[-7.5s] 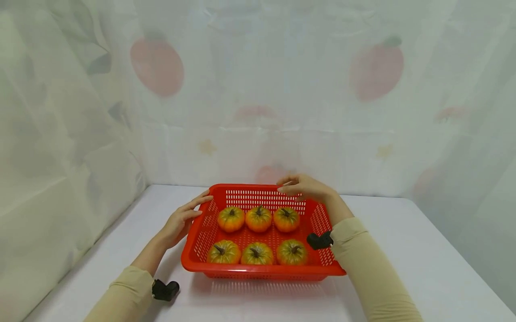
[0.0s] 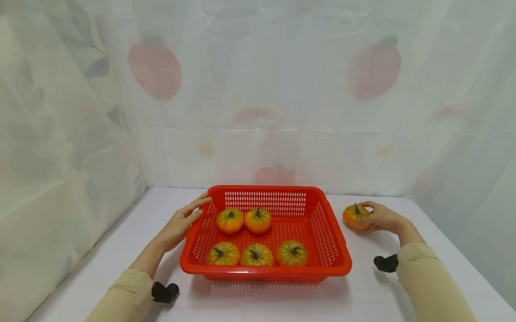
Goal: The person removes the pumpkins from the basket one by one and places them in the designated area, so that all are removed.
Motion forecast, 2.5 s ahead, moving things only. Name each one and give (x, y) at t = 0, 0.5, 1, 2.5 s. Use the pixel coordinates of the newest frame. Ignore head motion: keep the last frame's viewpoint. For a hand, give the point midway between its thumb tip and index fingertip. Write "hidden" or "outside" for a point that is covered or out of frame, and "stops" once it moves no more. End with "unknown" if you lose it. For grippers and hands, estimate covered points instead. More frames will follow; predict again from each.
right hand: (354, 216) (353, 216) (355, 216) (333, 162)

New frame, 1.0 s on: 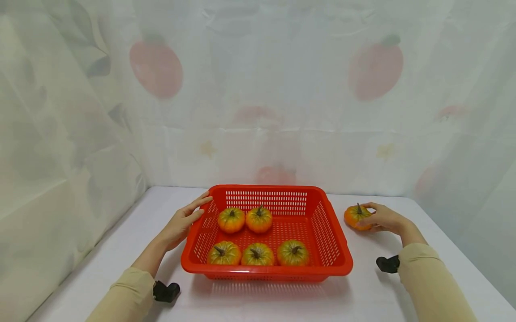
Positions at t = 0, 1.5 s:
right hand: (356, 216) (334, 162)

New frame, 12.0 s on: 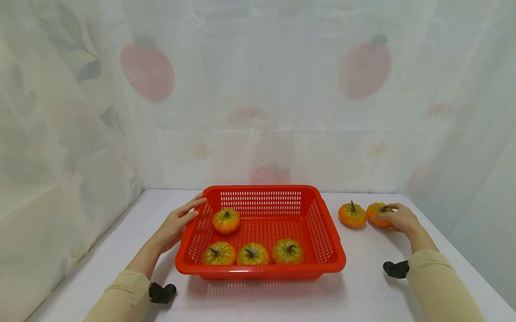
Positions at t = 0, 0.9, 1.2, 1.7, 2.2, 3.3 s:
right hand: (380, 212) (378, 212) (378, 212) (379, 210) (386, 195) (306, 149)

